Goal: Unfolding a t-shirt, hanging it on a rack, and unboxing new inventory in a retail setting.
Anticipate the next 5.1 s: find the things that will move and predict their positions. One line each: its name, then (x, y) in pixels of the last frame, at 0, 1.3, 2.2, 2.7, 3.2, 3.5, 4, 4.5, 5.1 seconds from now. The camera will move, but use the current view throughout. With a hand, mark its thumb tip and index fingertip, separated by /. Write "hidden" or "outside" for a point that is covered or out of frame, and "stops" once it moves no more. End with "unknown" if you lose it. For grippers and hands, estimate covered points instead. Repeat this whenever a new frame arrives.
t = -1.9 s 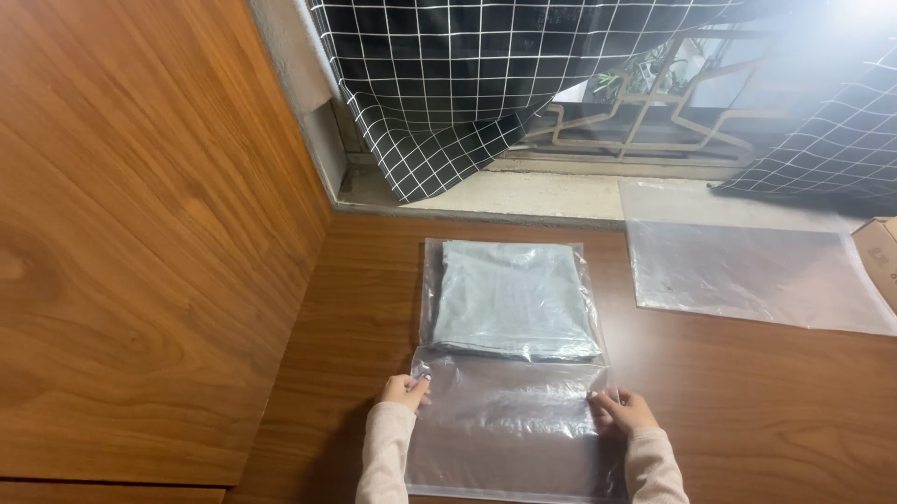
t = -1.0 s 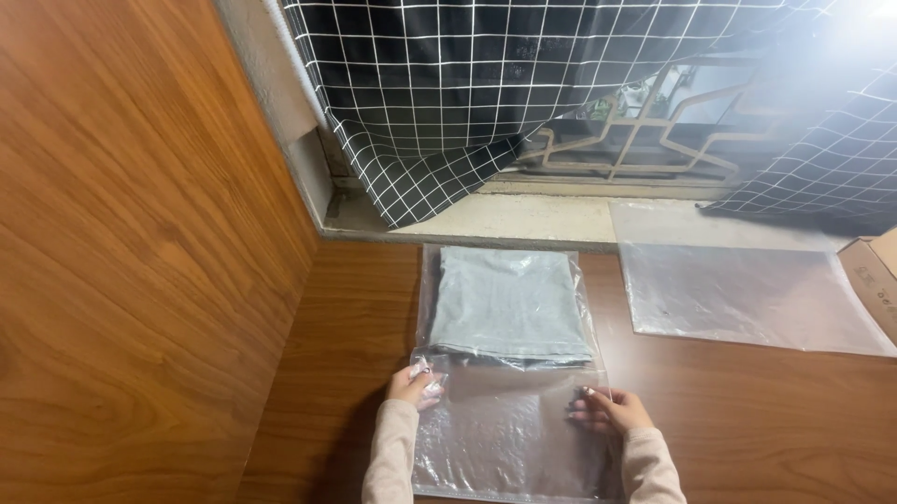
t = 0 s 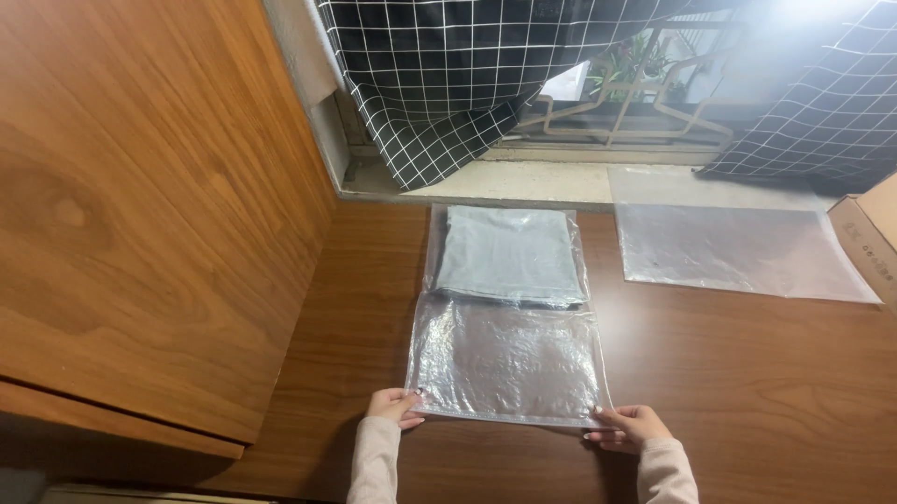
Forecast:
clear plastic zip bag: (506, 309) (507, 312) (523, 310) (526, 312) (529, 310) (531, 320) (549, 358) (567, 395) (556, 373)
folded gray-green t-shirt: (509, 255) (509, 255) (509, 255) (509, 255) (511, 255) (504, 268) (499, 316) (524, 388) (516, 362)
left hand: (416, 397)/(417, 396) (420, 391)/(422, 393) (451, 403)/(454, 383) (452, 346)/(451, 352) (461, 359)/(456, 358) (477, 382)/(472, 381) (410, 340)/(410, 338) (434, 331)/(432, 315) (422, 315)/(419, 320)
right hand: (600, 411)/(598, 419) (524, 419)/(506, 435) (530, 346)/(512, 329) (515, 307)/(506, 302) (516, 281)/(507, 284) (520, 273)/(514, 285) (521, 332)/(549, 330) (572, 405)/(577, 369) (556, 368)/(556, 339)

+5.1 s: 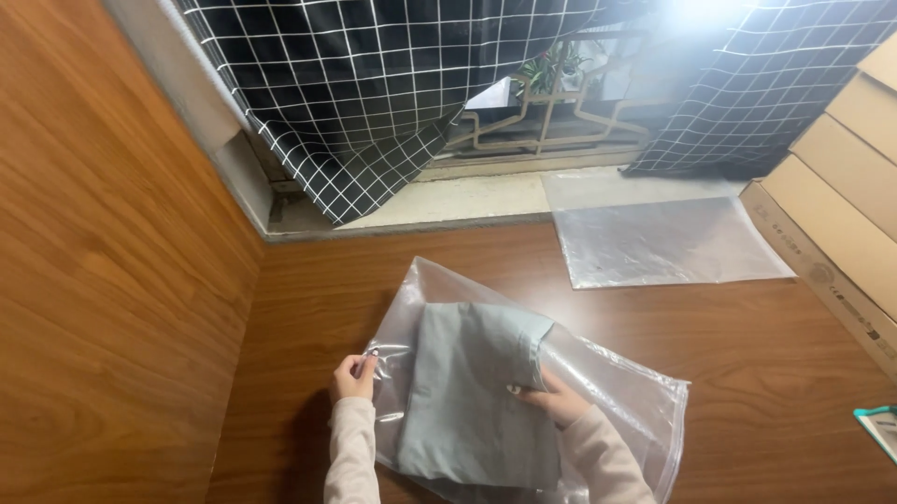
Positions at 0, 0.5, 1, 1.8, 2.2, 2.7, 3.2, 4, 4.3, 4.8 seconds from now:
clear plastic zip bag: (521, 395) (448, 383) (436, 383) (413, 391) (425, 382) stops
folded gray-green t-shirt: (479, 393) (520, 379) (647, 395) (660, 371) stops
left hand: (374, 361)/(371, 367) (293, 375)/(294, 381) (295, 388)/(294, 396) (337, 422)/(308, 408) (418, 446)/(406, 411) (348, 459)/(316, 437) (329, 454)/(299, 437) (393, 367)/(378, 341) (329, 350)/(307, 332) (404, 323)/(399, 300)
right hand: (521, 397)/(516, 363) (569, 373)/(568, 335) (695, 409)/(698, 368) (533, 390)/(529, 363) (435, 448)/(419, 419) (515, 402)/(523, 369) (523, 392)/(531, 355) (419, 359)/(414, 332) (472, 309)/(480, 290) (413, 326)/(403, 302)

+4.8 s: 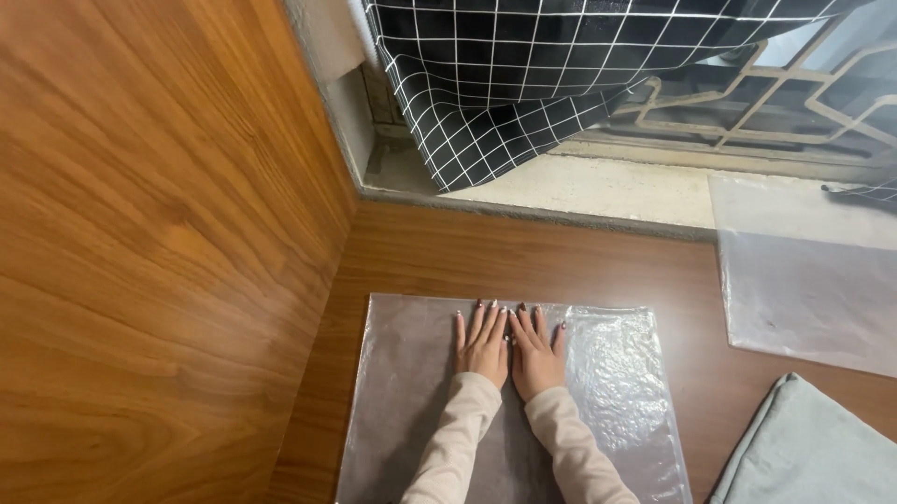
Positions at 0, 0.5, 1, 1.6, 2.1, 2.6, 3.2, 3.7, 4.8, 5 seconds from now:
clear plastic zip bag: (513, 409) (513, 409) (513, 409) (513, 409) (510, 428) (517, 427) (584, 398) (723, 352) (818, 325) (825, 313)
left hand: (505, 341)/(506, 311) (422, 325)/(388, 300) (479, 405)/(473, 369) (415, 473)/(387, 438) (380, 483)/(365, 459) (348, 476)/(352, 468) (423, 405)/(425, 396) (593, 341)/(593, 339) (688, 358)/(690, 364) (689, 337)/(686, 339)
right hand: (515, 347)/(510, 314) (611, 341)/(630, 319) (505, 405)/(507, 360) (526, 476)/(569, 431) outside/(701, 493) outside outside/(818, 503) outside outside outside

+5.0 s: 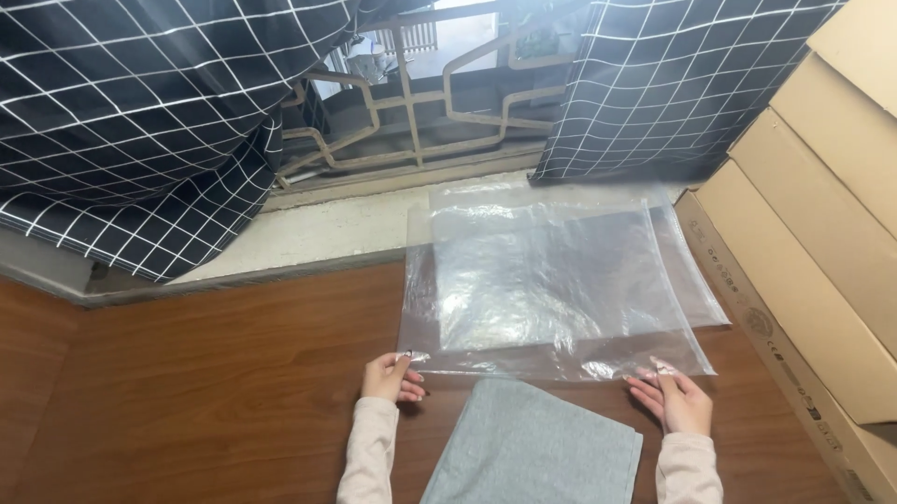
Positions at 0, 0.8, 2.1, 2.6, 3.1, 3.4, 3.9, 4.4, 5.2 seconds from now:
clear plastic zip bag: (549, 291) (568, 263) stops
left hand: (405, 360)/(411, 360) (446, 334)/(452, 334) (492, 303)/(482, 284) (484, 308)/(459, 277) (485, 305)/(449, 282) (489, 304)/(454, 276) (493, 304)/(454, 275) (488, 303)/(456, 275) (529, 319)/(528, 315)
right hand: (663, 376)/(656, 363) (675, 339)/(703, 331) (600, 302)/(611, 279) (553, 278)/(547, 253) (442, 260)/(431, 233) (440, 227)/(437, 206) (574, 203)/(571, 186) (489, 275)/(484, 251) (625, 256)/(637, 233)

